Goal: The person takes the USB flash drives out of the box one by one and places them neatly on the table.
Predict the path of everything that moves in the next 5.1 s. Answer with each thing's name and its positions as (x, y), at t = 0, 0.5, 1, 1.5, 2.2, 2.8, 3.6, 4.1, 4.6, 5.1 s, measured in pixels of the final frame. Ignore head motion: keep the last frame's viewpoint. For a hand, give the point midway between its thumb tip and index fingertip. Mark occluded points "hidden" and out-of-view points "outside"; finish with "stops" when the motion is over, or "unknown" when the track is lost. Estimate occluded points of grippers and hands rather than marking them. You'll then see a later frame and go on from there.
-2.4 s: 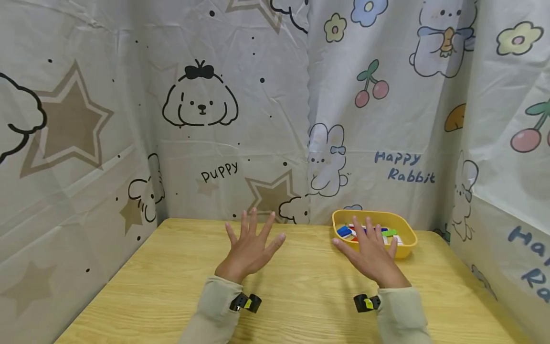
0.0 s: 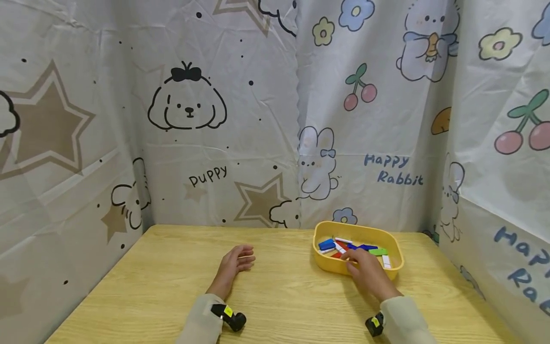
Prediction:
yellow plastic tray: (358, 249) (329, 268) (303, 277) (300, 278) (301, 277) (298, 278) (296, 277) (297, 277) (297, 277) (296, 273)
white USB flash drive: hidden hidden hidden hidden hidden (315, 286) (315, 286) (317, 286) (312, 279) (312, 268)
left hand: (244, 243) (243, 243) (242, 244) (245, 245) (260, 263) (256, 263) (255, 262) stops
right hand: (336, 258) (300, 280) (279, 296) (277, 297) (276, 294) (305, 264) (303, 285) (306, 286) (304, 280) (303, 268)

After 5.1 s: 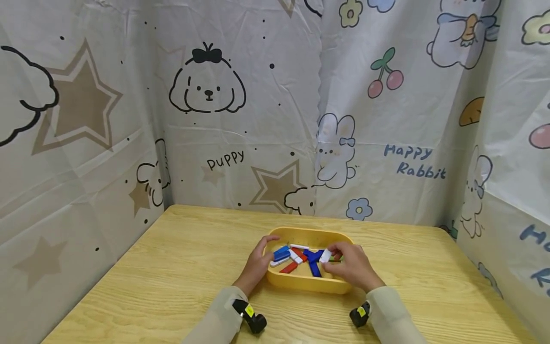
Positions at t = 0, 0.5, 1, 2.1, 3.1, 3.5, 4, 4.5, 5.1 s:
white USB flash drive: (326, 256) (327, 247) (326, 259) (310, 317) stops
right hand: (317, 255) (319, 245) (317, 257) (300, 313) (298, 316) (298, 311) (312, 279) (325, 260) (331, 264)

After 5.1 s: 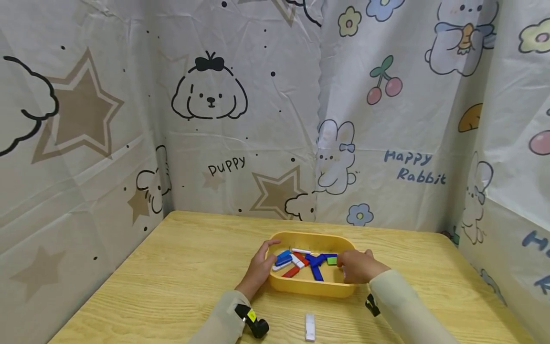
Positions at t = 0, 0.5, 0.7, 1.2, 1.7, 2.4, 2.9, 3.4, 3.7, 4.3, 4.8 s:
white USB flash drive: hidden hidden hidden hidden (340, 269) (337, 256) (335, 268) (330, 298) (324, 317) (324, 326) (324, 326)
right hand: (333, 270) (334, 271) (333, 271) (334, 270) (328, 267) (326, 253) (324, 266) (318, 295) (312, 312) (313, 324) (312, 323)

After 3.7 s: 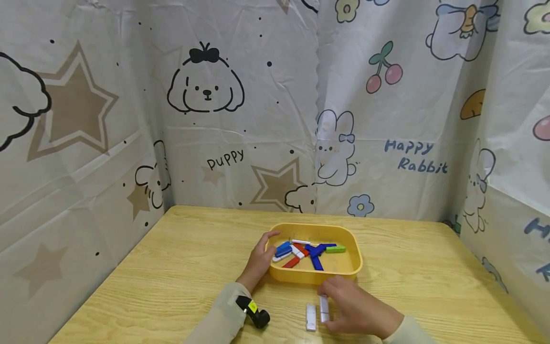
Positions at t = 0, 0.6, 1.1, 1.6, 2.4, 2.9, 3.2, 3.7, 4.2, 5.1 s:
right hand: (312, 304) (313, 315) (312, 315) (312, 316) (312, 315) (305, 283) (301, 264) (297, 250) stops

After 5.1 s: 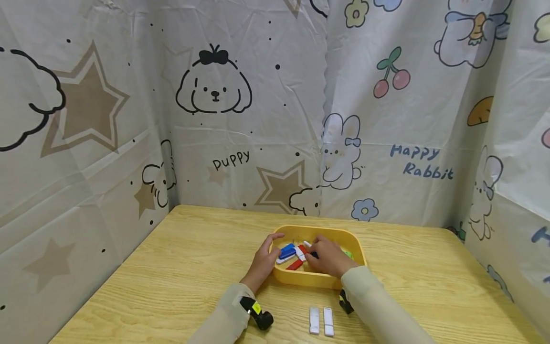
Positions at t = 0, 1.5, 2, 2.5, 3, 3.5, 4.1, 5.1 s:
white USB flash drive: (308, 245) (315, 244) (317, 238) (320, 242) (315, 249) (305, 279) (301, 306) (300, 314)
right hand: (300, 253) (304, 241) (305, 233) (308, 241) (304, 248) (294, 278) (290, 303) (290, 313)

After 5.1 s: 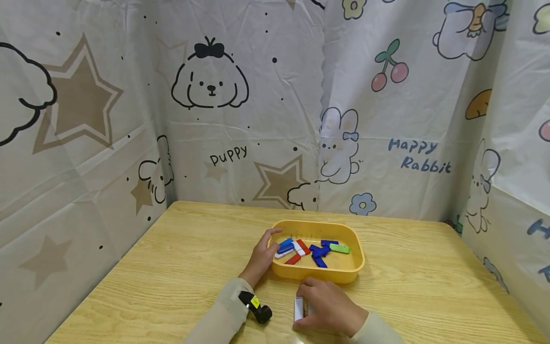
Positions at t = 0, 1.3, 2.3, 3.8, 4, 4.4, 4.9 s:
right hand: (288, 307) (288, 307) (285, 292) (296, 248) (294, 247) (293, 252) (293, 254)

